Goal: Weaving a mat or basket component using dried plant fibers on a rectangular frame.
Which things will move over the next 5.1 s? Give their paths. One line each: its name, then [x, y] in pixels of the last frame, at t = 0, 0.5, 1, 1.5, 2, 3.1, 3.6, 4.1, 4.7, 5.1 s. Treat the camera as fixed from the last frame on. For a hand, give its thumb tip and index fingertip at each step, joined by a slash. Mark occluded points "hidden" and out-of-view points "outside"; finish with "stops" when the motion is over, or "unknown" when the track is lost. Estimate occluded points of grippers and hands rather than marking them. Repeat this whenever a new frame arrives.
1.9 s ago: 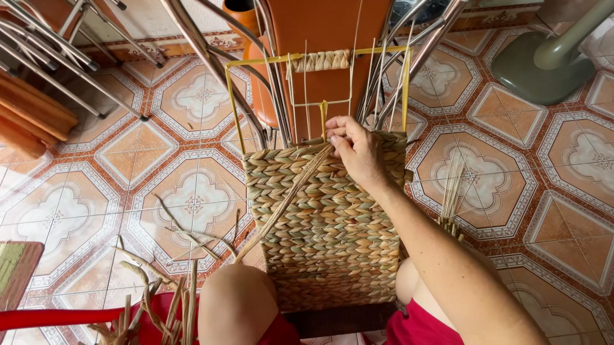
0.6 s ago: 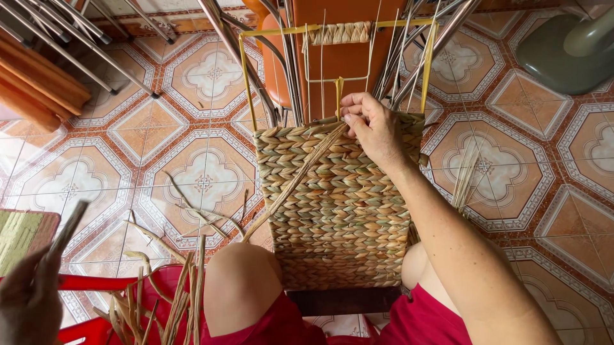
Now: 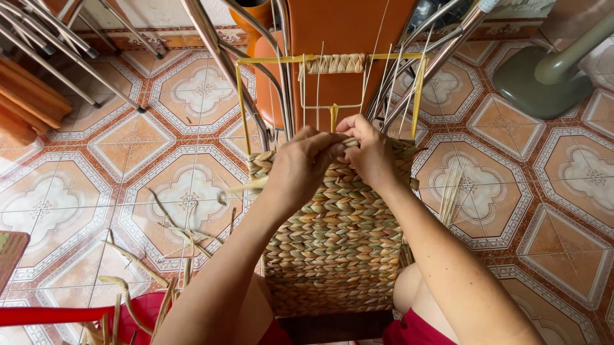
brown dried fiber strand: [289, 205] [292, 204] [316, 209] [303, 219] [312, 204] [251, 161] [261, 158] [246, 136] [258, 79] [219, 117]
pale dried fiber strand: [254, 185] [249, 177] [247, 200] [253, 188] [253, 194] [273, 171] [283, 172] [276, 174] [230, 200] [282, 211]
left hand: [336, 148]/[339, 137] [325, 140]/[317, 141] [328, 144]/[322, 147] [326, 136]/[314, 141] [326, 138]/[321, 141] [296, 224]/[285, 209] unknown
right hand: [347, 139]/[341, 132] [341, 137]/[342, 129] [342, 136]/[343, 129] [341, 136]/[342, 129] [343, 136]/[343, 129] [332, 139]/[332, 140] [333, 142]/[336, 137] [328, 139]/[330, 134] [332, 138]/[332, 132] [336, 135]/[333, 132]

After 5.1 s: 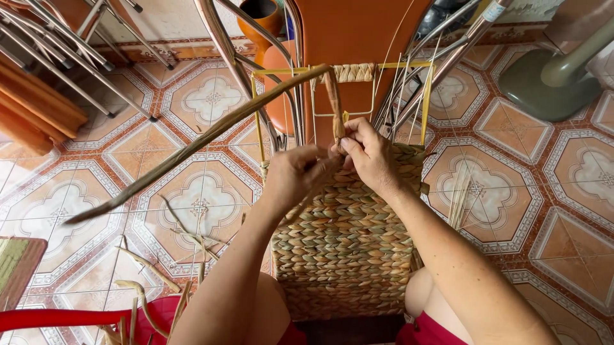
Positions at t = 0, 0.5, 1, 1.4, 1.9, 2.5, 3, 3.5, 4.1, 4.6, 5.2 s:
woven fiber panel on wire frame: [343, 230] [343, 229] [342, 230] [341, 232] [339, 233] [337, 232] [340, 234] [335, 231] [334, 232] [336, 232] [333, 236]
brown dried fiber strand: [230, 120] [315, 196] [228, 185] [264, 176] [308, 165] [301, 180] [237, 217] [218, 214] [399, 183] [205, 201] [178, 229]
pale dried fiber strand: [293, 213] [259, 162] [222, 174] [230, 182] [241, 153] [220, 188] [237, 192] [218, 146] [215, 204] [200, 192] [183, 178]
left hand: [331, 157]/[329, 158] [319, 166]/[303, 155] [308, 157]/[301, 154] [317, 157]/[311, 145] [297, 135]/[307, 135] [297, 157]/[284, 144] [292, 172]/[297, 157] [297, 151]/[285, 153] [307, 167]/[308, 157] [281, 171]/[268, 157] [276, 150]/[263, 148]
right hand: [345, 137]/[342, 134] [329, 143]/[329, 140] [323, 154]/[318, 141] [320, 143]/[322, 142] [325, 138]/[324, 135] [307, 158]/[307, 149] [318, 139]/[320, 134] [303, 147]/[308, 147] [303, 147]/[298, 148] [302, 145]/[304, 144] [291, 152]/[291, 148]

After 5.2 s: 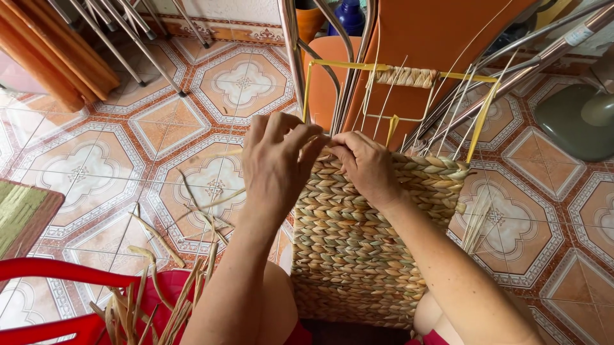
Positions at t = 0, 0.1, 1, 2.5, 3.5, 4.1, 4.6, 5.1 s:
brown dried fiber strand: [213, 203] [215, 194] [245, 151] [261, 99] [213, 182] [237, 118] [257, 64] [322, 75]
pale dried fiber strand: [225, 153] [234, 147] [266, 118] [241, 144] [232, 187] [219, 164] [275, 202] [290, 186]
left hand: [327, 141]/[313, 137] [341, 146]/[326, 144] [340, 147]/[339, 142] [318, 137]/[314, 137] [311, 159]/[298, 140] [309, 142]/[291, 140] [306, 135]/[301, 136] [298, 117]/[312, 121]
right hand: [332, 146]/[333, 142] [343, 142]/[336, 141] [341, 139]/[336, 139] [331, 135]/[332, 132] [324, 135]/[328, 135] [305, 146]/[308, 144] [319, 129]/[325, 119] [314, 133]/[315, 139]

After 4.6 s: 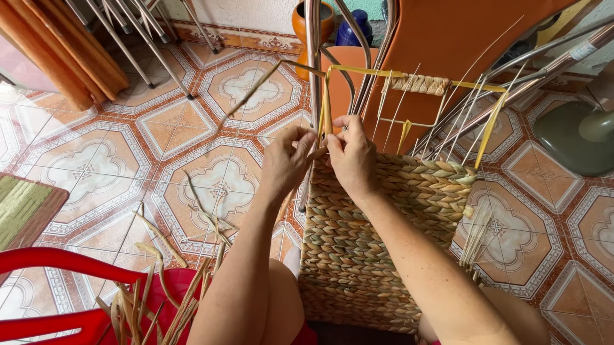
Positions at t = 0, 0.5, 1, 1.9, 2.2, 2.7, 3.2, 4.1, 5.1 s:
brown dried fiber strand: [273, 69] [334, 82] [269, 140] [234, 118] [240, 119] [258, 133] [267, 117] [358, 185] [368, 150]
pale dried fiber strand: [286, 203] [300, 189] [297, 196] [266, 152] [233, 130] [315, 111] [310, 92] [335, 186] [363, 211]
left hand: [317, 139]/[312, 140] [310, 121]/[323, 126] [229, 120]/[255, 123] [319, 169]/[294, 155] [303, 140]/[309, 143] [316, 147]/[323, 144] [320, 142]/[327, 144] [332, 145]/[334, 136] [334, 135]/[340, 131]
right hand: [330, 134]/[336, 124] [324, 137]/[324, 144] [314, 129]/[310, 129] [292, 123]/[299, 117] [293, 121]/[299, 111] [342, 130]/[338, 117] [335, 132]/[331, 117] [345, 205]/[339, 209] [378, 158]/[387, 157]

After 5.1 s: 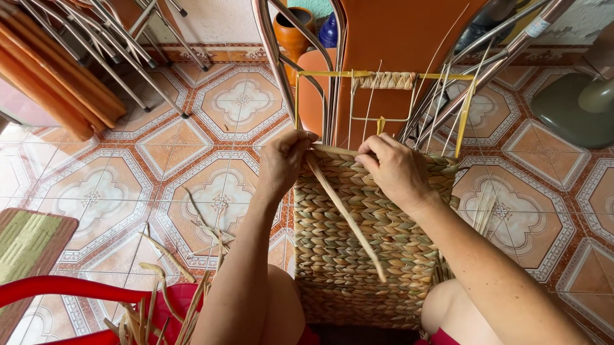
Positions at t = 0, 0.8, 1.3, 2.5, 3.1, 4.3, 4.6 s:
brown dried fiber strand: [345, 152] [405, 218] [338, 165] hidden [366, 99] [350, 161] [359, 170]
pale dried fiber strand: [345, 213] [381, 118] [350, 127] [354, 140] [353, 168] [355, 151] [363, 148]
left hand: [309, 142]/[315, 137] [311, 146]/[308, 146] [313, 139]/[311, 141] [336, 149]/[335, 138] [328, 138]/[327, 146] [337, 132]/[331, 126] [351, 151]/[347, 152]
right hand: [357, 159]/[366, 157] [345, 143]/[336, 132] [330, 155]/[325, 135] [370, 136]/[371, 133] [367, 128]/[362, 132] [366, 176]/[378, 166] [366, 143]/[377, 134]

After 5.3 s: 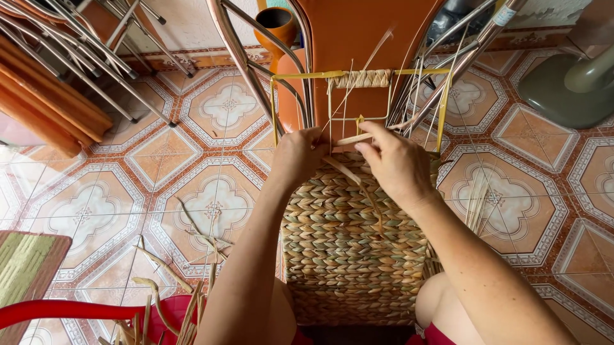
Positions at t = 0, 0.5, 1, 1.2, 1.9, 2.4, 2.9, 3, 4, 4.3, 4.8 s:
brown dried fiber strand: [363, 187] [363, 179] [363, 179] [363, 179] [363, 179] [363, 179] [363, 179] [363, 179] [368, 197] [373, 205] [359, 176]
pale dried fiber strand: [360, 139] [349, 154] [349, 152] [353, 152] [352, 151] [353, 150] [353, 150] [352, 150] [358, 149] [360, 151] [363, 154]
yellowish dried fiber strand: hidden hidden hidden hidden hidden hidden [182, 314] [176, 315] [308, 205] [316, 203] [513, 195]
left hand: [325, 143]/[325, 144] [313, 141]/[317, 132] [287, 173]/[290, 155] [162, 244]/[160, 232] [148, 344]/outside [144, 332]/[120, 334] [177, 334]/[172, 331] [153, 334]/[153, 333] [332, 141]/[331, 140] [328, 141]/[329, 138] [321, 146]/[319, 144]
right hand: [360, 145]/[363, 128] [372, 155]/[380, 159] [371, 155]/[378, 160] [375, 151]/[376, 159] [376, 152]/[376, 161] [377, 151]/[378, 160] [375, 151]/[376, 160] [375, 152]/[376, 159] [380, 141]/[374, 134] [345, 146]/[348, 148] [564, 88]/[543, 89]

